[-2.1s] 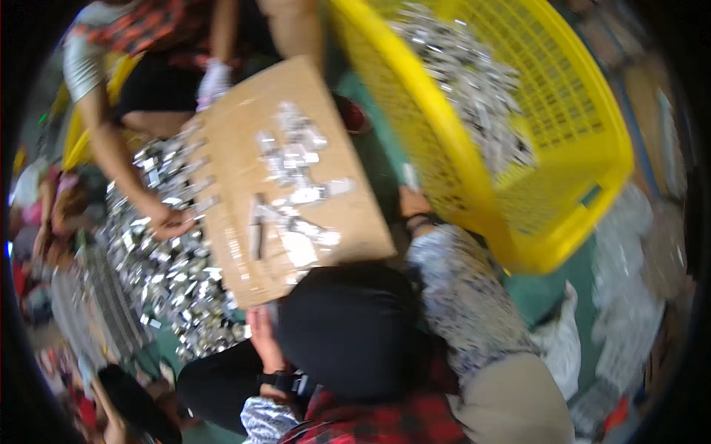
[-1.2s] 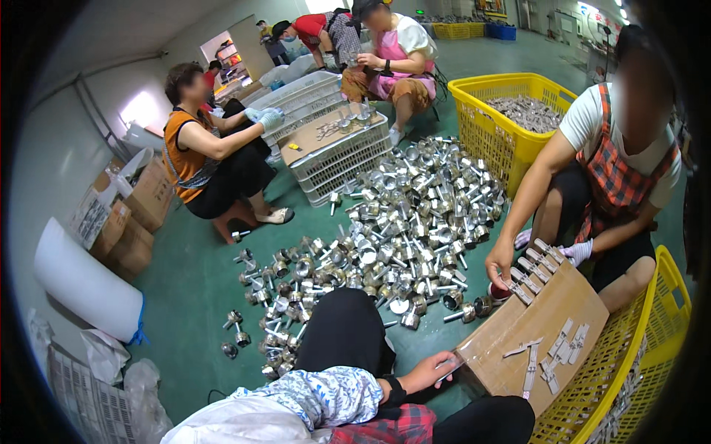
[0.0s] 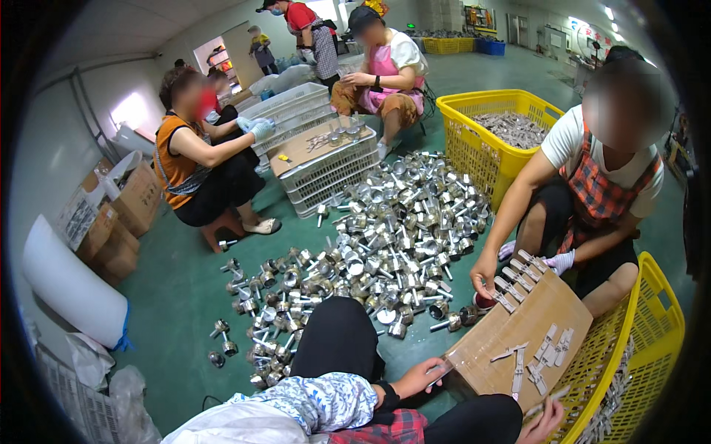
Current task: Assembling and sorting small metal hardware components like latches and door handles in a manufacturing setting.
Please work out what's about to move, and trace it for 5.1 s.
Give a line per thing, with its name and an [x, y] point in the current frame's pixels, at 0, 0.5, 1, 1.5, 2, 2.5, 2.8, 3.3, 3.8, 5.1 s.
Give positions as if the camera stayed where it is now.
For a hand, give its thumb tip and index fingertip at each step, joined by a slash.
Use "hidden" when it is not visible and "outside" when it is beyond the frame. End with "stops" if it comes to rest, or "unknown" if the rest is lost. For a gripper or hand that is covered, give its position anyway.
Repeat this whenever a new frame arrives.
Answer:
large whitish tape roll: [545, 403] hidden hidden hidden hidden [344, 211] [310, 138] [313, 120] [324, 122] [259, 69]
small metal cutting blade: hidden hidden hidden hidden hidden [282, 301] [243, 194] [266, 154] [287, 150] [288, 271]
left hand: [445, 367]/[448, 367] [437, 359]/[440, 360] [452, 373]/[452, 377] [445, 368]/[447, 368] [442, 367]/[446, 366] [430, 366]/[435, 366] [420, 362]/[425, 361] [410, 354]/[414, 352] [398, 350]/[401, 348] [423, 357]/[427, 355]
right hand: [538, 411]/[545, 393] [523, 438]/[534, 424] outside outside outside [297, 275]/[277, 244] [254, 172]/[236, 153] [275, 137]/[263, 125] [295, 136]/[286, 125] [302, 256]/[285, 235]

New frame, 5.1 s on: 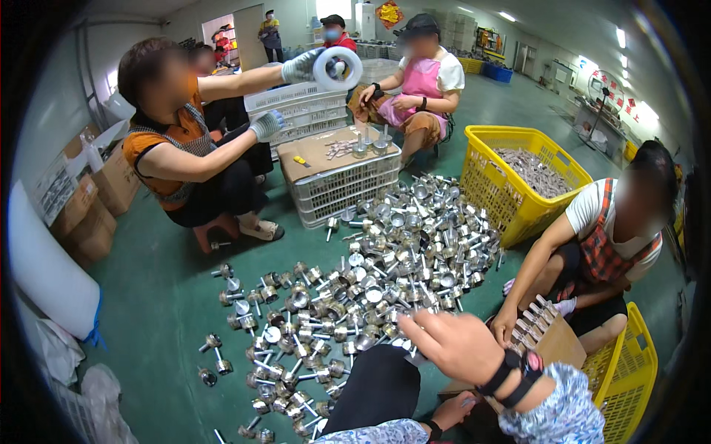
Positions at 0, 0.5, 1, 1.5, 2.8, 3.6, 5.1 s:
small metal cutting blade: [416, 357] [501, 424] hidden hidden hidden hidden hidden
left hand: [463, 395]/[463, 393] [477, 403]/[477, 400] stops
right hand: [428, 339]/[410, 316] [505, 425]/[508, 413] [518, 426]/[521, 423] [522, 414]/[523, 411] [505, 417]/[506, 404] stops

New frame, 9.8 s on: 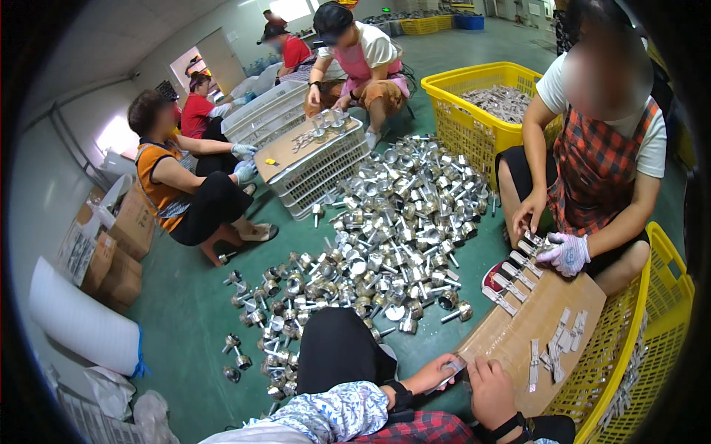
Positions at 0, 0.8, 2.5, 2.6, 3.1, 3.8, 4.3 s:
thin clear tape roll: [451, 371] [448, 370] [449, 371] [449, 372] [449, 370] [446, 375] [436, 389]
left hand: [456, 366]/[460, 363] [457, 366]/[460, 362] [458, 365]/[461, 361] [459, 365]/[461, 360] [459, 365]/[461, 361] [453, 370]/[457, 362] [445, 377]/[452, 371]
right hand: [475, 383]/[472, 363] [479, 382]/[482, 362] [480, 381]/[482, 362] [480, 382]/[481, 362] [480, 381]/[482, 362] [484, 383]/[486, 362] [486, 393]/[491, 377]

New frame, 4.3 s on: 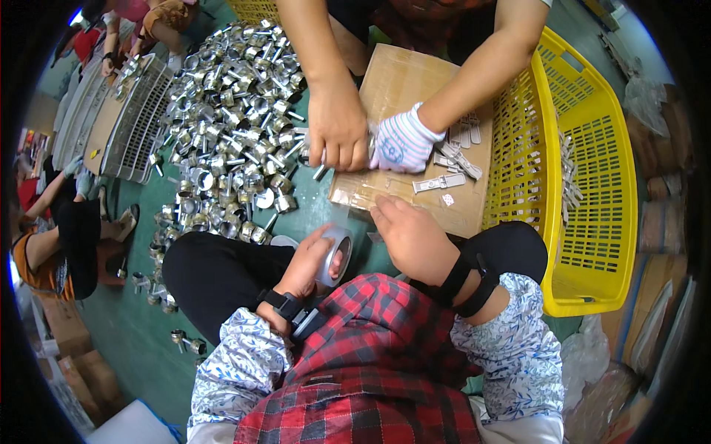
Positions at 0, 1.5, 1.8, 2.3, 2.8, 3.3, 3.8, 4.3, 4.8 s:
thin clear tape roll: [334, 256] [335, 235] [337, 233] [338, 238] [335, 251] [337, 258] [337, 262] [338, 246] [335, 237]
left hand: [333, 237]/[340, 226] [341, 242]/[334, 215] [340, 230]/[335, 205] [346, 241]/[345, 217] [346, 230]/[348, 231] [346, 235]/[348, 236] [349, 240]/[350, 241] [349, 230]/[350, 221] [317, 214]/[344, 217]

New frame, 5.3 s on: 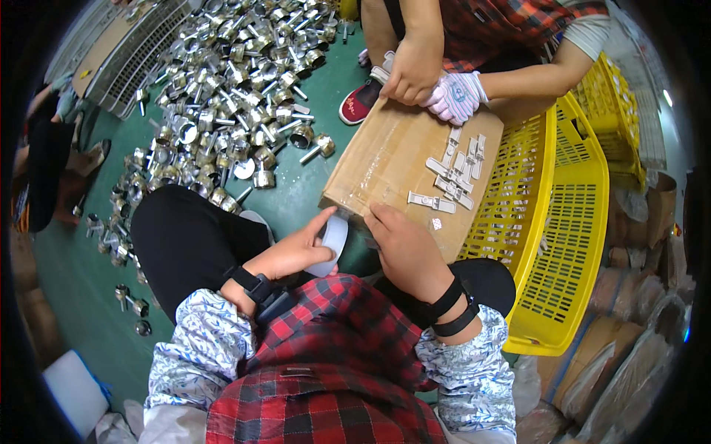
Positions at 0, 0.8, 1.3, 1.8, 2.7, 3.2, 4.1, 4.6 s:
thin clear tape roll: [328, 244] [332, 242] [333, 242] [335, 236] [387, 311] [426, 137] [445, 97] [437, 93]
small metal cutting blade: [371, 242] [374, 226] [344, 228] hidden hidden hidden hidden hidden
left hand: [336, 240]/[336, 210] [341, 222]/[341, 227] [336, 227]/[341, 234] [338, 228]/[341, 234] [438, 209]/[418, 199] [432, 88]/[436, 84] [449, 62]/[446, 57] [442, 58]/[440, 55]
right hand: [386, 240]/[373, 216] [380, 232]/[380, 206] [352, 233]/[358, 223] [362, 225]/[364, 228] [393, 240]/[392, 234] [398, 237]/[402, 236] [401, 229]/[407, 229] [398, 229]/[401, 228]

